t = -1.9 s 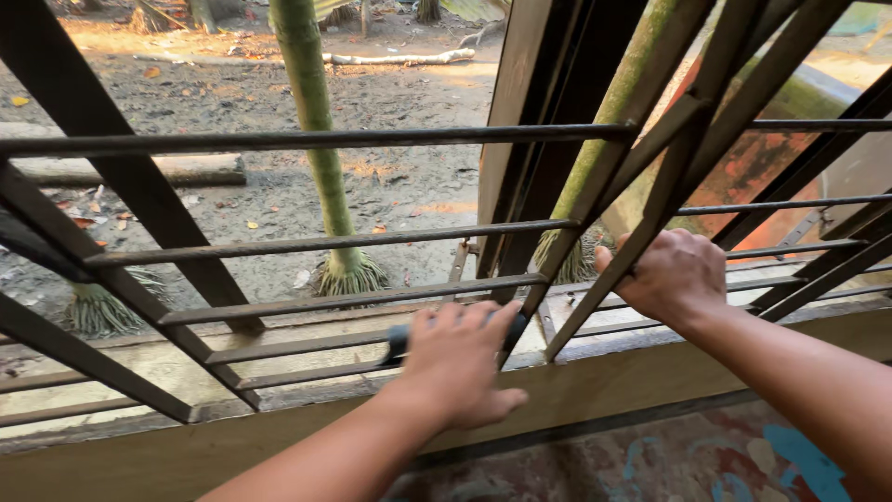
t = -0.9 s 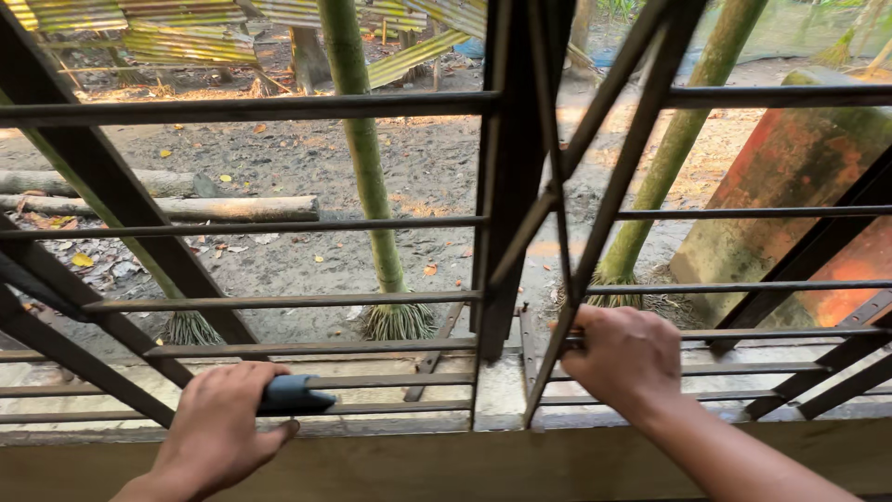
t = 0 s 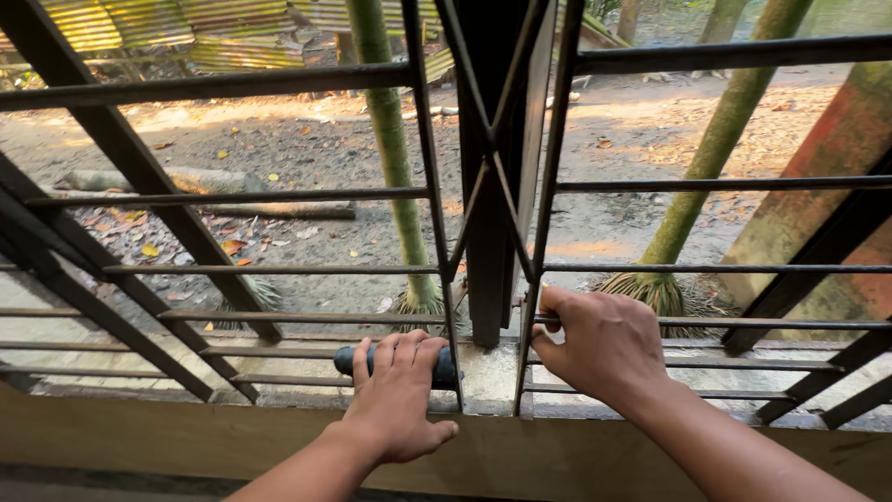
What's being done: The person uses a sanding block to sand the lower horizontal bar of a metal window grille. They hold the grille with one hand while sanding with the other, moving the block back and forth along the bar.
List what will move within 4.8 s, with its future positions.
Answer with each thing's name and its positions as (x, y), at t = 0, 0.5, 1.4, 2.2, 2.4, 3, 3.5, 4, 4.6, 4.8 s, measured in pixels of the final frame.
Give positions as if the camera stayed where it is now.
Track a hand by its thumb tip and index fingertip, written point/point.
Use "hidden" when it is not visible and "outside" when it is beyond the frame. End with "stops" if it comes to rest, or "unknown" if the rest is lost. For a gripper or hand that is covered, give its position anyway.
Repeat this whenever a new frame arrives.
dark blue-grey sanding block: (396, 364) (370, 364) (397, 365) (395, 366) (392, 367) (277, 361) (400, 369) (275, 362) (306, 361) (395, 362)
left hand: (453, 430)/(435, 339) (399, 420)/(399, 335) (456, 406)/(451, 342) (461, 418)/(448, 344) (459, 417)/(443, 338) (305, 379)/(291, 348) (460, 417)/(447, 344) (260, 374)/(283, 343) (362, 384)/(345, 344) (472, 409)/(435, 341)
right hand: (535, 330)/(547, 318) (550, 347)/(556, 320) stops

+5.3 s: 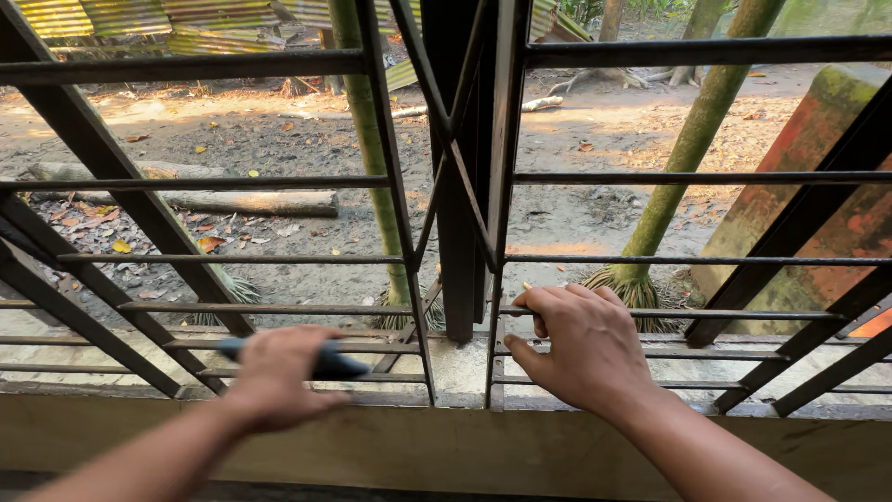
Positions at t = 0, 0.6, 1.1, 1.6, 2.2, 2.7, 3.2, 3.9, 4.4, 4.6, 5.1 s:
dark blue-grey sanding block: (295, 358) (346, 362) (291, 363) (282, 362) (340, 362) (251, 359) (367, 358) (233, 354) (365, 357) (367, 355) (358, 359)
left hand: (343, 401)/(337, 331) (401, 407)/(391, 335) (336, 403)/(330, 341) (323, 395)/(317, 353) (391, 408)/(383, 335) (315, 395)/(289, 339) (445, 419)/(412, 336) (269, 386)/(251, 341) (442, 412)/(414, 338) (442, 414)/(415, 335) (418, 413)/(407, 333)
right hand: (511, 339)/(519, 309) (509, 338)/(518, 313) (509, 338)/(519, 312) (511, 334)/(522, 313) (510, 339)/(517, 310) (510, 336)/(517, 308) (509, 335)/(515, 310) (507, 335)/(514, 308) (509, 331)/(517, 306) (508, 334)/(519, 310) (498, 325)/(514, 309)

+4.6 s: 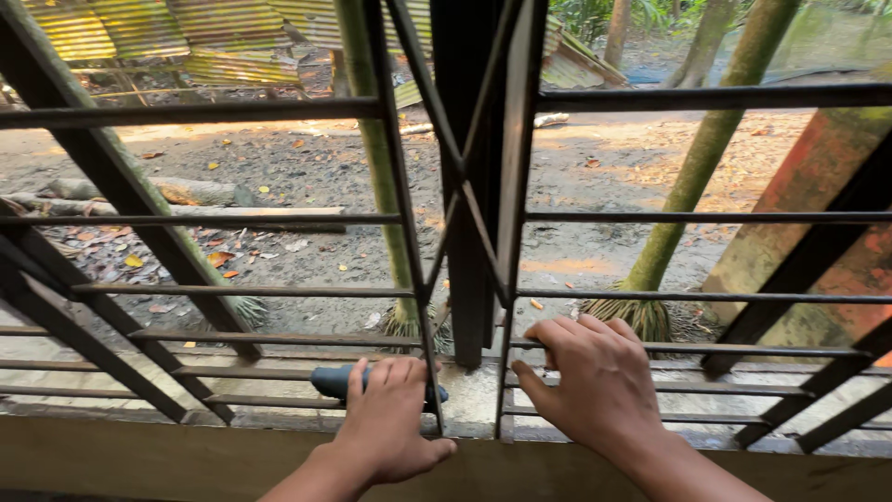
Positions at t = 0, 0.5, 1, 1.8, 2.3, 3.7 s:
dark blue-grey sanding block: (375, 385) (367, 388) (223, 387) (361, 379) (216, 387) (347, 389)
left hand: (452, 449)/(425, 364) (427, 448)/(416, 362) (229, 422)/(255, 362) (368, 471)/(409, 364) (212, 433)/(255, 364) (380, 448)/(389, 370)
right hand: (520, 368)/(532, 342) (510, 358)/(526, 341) (531, 375)/(550, 359) (549, 370)/(579, 356) (541, 361)/(562, 341) (522, 356)/(543, 343)

